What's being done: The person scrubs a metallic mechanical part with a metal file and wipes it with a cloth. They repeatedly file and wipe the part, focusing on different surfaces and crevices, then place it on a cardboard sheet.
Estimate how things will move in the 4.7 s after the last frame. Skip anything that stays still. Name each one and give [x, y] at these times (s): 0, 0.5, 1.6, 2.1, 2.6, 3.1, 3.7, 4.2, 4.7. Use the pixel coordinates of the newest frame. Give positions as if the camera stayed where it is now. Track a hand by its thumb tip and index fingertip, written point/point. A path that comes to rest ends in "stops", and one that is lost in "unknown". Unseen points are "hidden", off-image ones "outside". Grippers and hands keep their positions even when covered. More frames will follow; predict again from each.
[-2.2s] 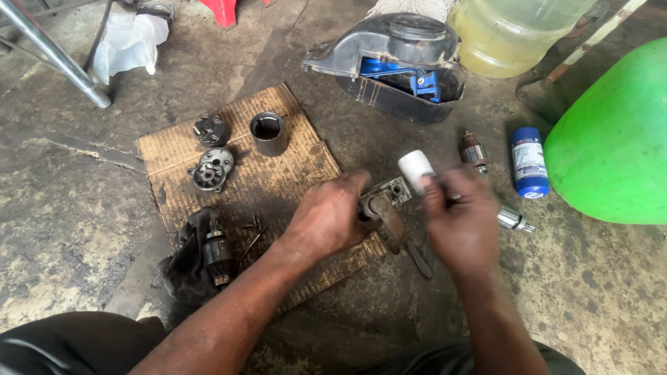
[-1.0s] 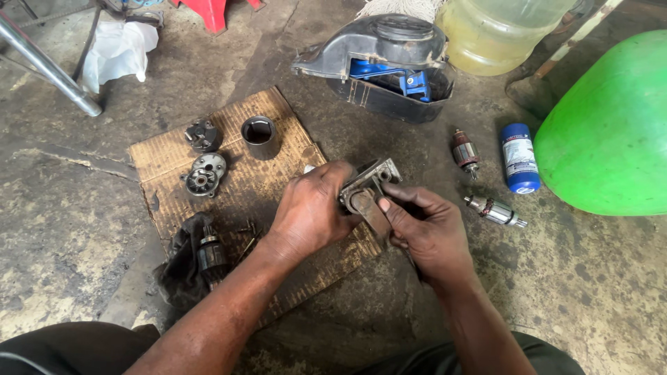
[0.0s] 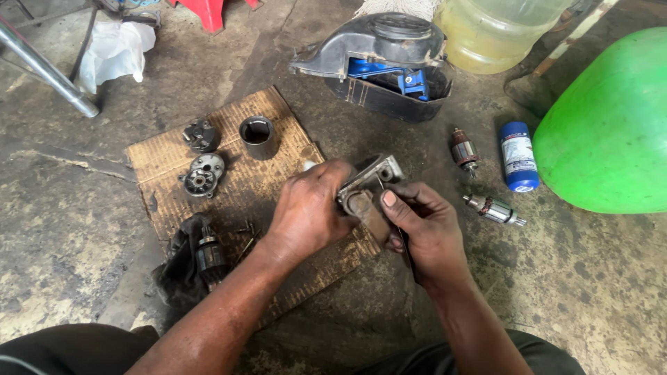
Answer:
grey metal housing with lever arm: [369, 194] [364, 192] [371, 202] [364, 191] [375, 197] [369, 190] [353, 196] [365, 198] [325, 153]
flat metal file: [402, 237] [473, 161] [427, 199] [450, 180] [454, 244] [431, 177] [419, 207] [422, 261] [422, 261]
left hand: [346, 213]/[350, 176] [355, 210]/[346, 183] [369, 219]/[357, 194] [364, 212]/[348, 173] [367, 220]/[357, 188] [374, 208]/[355, 176] [345, 179]/[332, 190] [330, 160]/[342, 164] [289, 157]/[288, 153]
right hand: [391, 197]/[386, 200] [443, 168]/[462, 157] [408, 205]/[403, 192] [416, 196]/[414, 175] [405, 199]/[402, 186] [399, 195]/[403, 183] [414, 205]/[415, 197] [411, 200]/[409, 193] [310, 237]/[313, 199]

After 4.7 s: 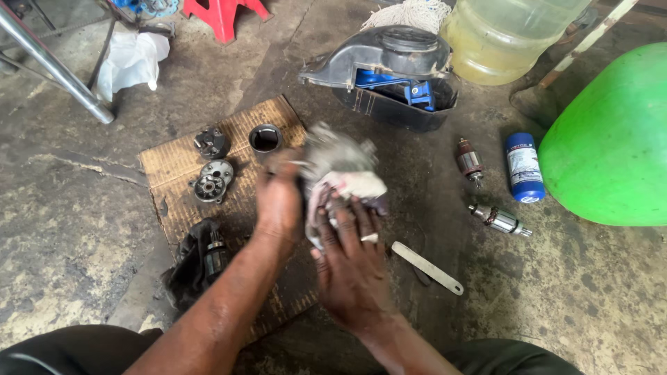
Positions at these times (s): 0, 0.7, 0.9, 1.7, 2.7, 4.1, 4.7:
grey metal housing with lever arm: [333, 161] [374, 223] [355, 214] [408, 257] [368, 219] [355, 226] [330, 197]
stained white and red cloth: [346, 200] [448, 197] [380, 240] [456, 214] [447, 254] [433, 280] [394, 201]
left hand: [299, 164]/[298, 161] [365, 213]/[367, 211] [352, 204]/[357, 201] [391, 257]/[401, 233] [347, 209]/[351, 198] [337, 203]/[343, 195] [302, 169]/[314, 160]
right hand: [318, 244]/[322, 206] [504, 180]/[466, 178] [385, 222]/[381, 184] [465, 181]/[470, 166] [464, 198]/[442, 175] [433, 232]/[449, 235] [371, 227]/[380, 202]

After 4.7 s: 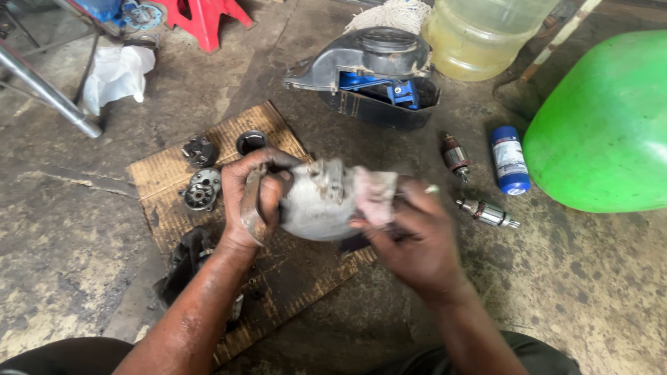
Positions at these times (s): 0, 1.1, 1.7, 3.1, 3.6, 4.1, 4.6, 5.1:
grey metal housing with lever arm: [313, 200] [332, 196] [373, 214] [327, 177] [327, 176] [328, 166] [343, 182] [320, 196]
stained white and red cloth: [373, 200] [371, 220] [434, 243] [348, 197] [349, 205] [336, 219] [341, 234] [318, 334]
left hand: [283, 174]/[295, 165] [295, 179]/[303, 171] [300, 193]/[325, 185] [297, 173]/[308, 177] [296, 184]/[306, 186] [276, 166]/[293, 167] [317, 187]/[328, 183] [313, 181]/[303, 163]
right hand: [353, 227]/[359, 202] [392, 203]/[379, 176] [456, 182]/[435, 184] [318, 249]/[368, 185] [319, 247]/[343, 200] [293, 268]/[307, 218] [343, 215]/[378, 166] [399, 262]/[411, 237]

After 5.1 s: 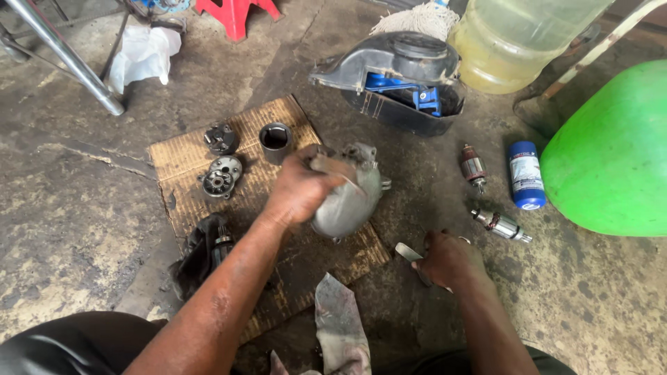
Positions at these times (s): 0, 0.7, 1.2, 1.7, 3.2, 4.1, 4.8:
grey metal housing with lever arm: [347, 193] [372, 188] [376, 190] [380, 187] [385, 209] [391, 220] [390, 204]
flat metal file: [415, 257] [400, 201] [398, 195] [396, 197] [411, 190] [387, 201] [434, 181]
left hand: [343, 177]/[332, 159] [383, 202]/[364, 174] [395, 207]/[366, 172] [391, 202]/[369, 173] [377, 229]/[381, 151] [388, 230]/[389, 164] [385, 224]/[379, 158]
right hand: [413, 265]/[426, 242] [398, 214]/[399, 190] [396, 220]/[401, 185] [391, 216]/[400, 185] [419, 206]/[411, 186] [410, 206]/[399, 196] [431, 193]/[431, 183]

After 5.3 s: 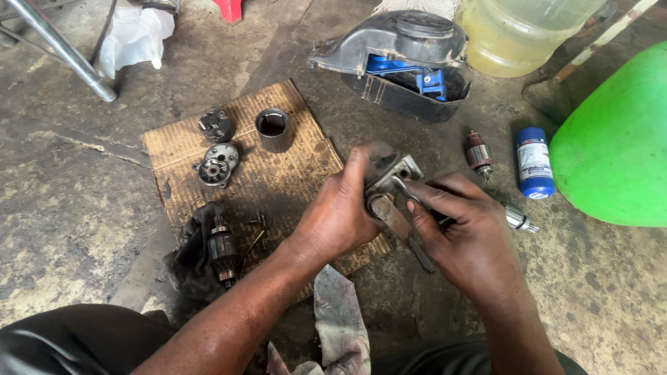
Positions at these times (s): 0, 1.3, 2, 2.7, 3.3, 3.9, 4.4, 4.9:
grey metal housing with lever arm: [389, 195] [394, 197] [382, 193] [378, 205] [370, 197] [389, 191] [377, 171] [380, 180]
flat metal file: [409, 192] [453, 176] [465, 174] [422, 184] [420, 192] [412, 176] [409, 192] [402, 175]
left hand: [389, 212]/[380, 145] [388, 224]/[390, 159] [357, 181]/[365, 158] [355, 189]/[364, 178] [338, 165]/[349, 162] [408, 206]/[386, 161] [392, 186]/[369, 137] [393, 191]/[376, 142]
right hand: [411, 210]/[406, 186] [448, 194]/[445, 175] [463, 183]/[457, 166] [425, 191]/[427, 170] [422, 203]/[416, 183] [404, 205]/[405, 185] [398, 207]/[404, 190] [411, 200]/[413, 169]

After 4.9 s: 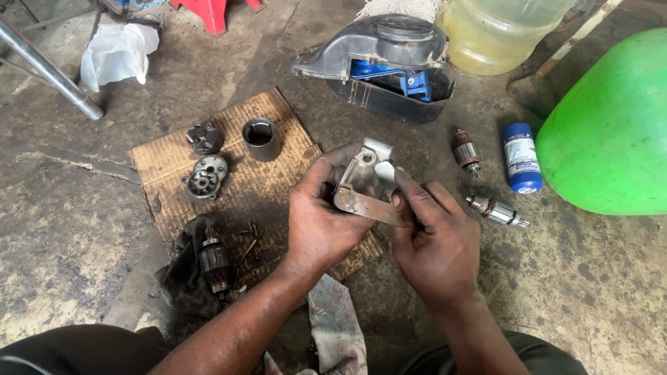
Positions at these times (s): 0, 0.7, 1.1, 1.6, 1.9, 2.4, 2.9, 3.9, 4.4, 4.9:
grey metal housing with lever arm: [365, 184] [372, 189] [372, 188] [370, 190] [369, 192] [384, 190] [379, 198] [368, 194] [348, 180] [341, 190]
flat metal file: [387, 179] [392, 184] [392, 184] [400, 209] [419, 179] [416, 182] [414, 185] [402, 187] [404, 273] hidden
stained white and red cloth: [336, 328] [336, 328] [336, 328] [336, 328] [336, 328] [336, 328] [336, 328] [336, 328] [336, 328] [397, 290]
left hand: [378, 195]/[360, 148] [390, 209]/[366, 156] [390, 210]/[366, 153] [382, 211]/[365, 158] [383, 209]/[367, 162] [380, 219]/[390, 168] [385, 229]/[384, 166] [377, 211]/[369, 163] [334, 168]/[329, 134] [333, 177]/[321, 138]
right hand: [397, 203]/[397, 173] [388, 225]/[397, 180] [391, 224]/[398, 183] [403, 244]/[390, 194] [429, 198]/[423, 175] [407, 229]/[400, 209] [425, 202]/[429, 184] [411, 207]/[411, 202] [396, 284]/[412, 261] [438, 272]/[419, 247]

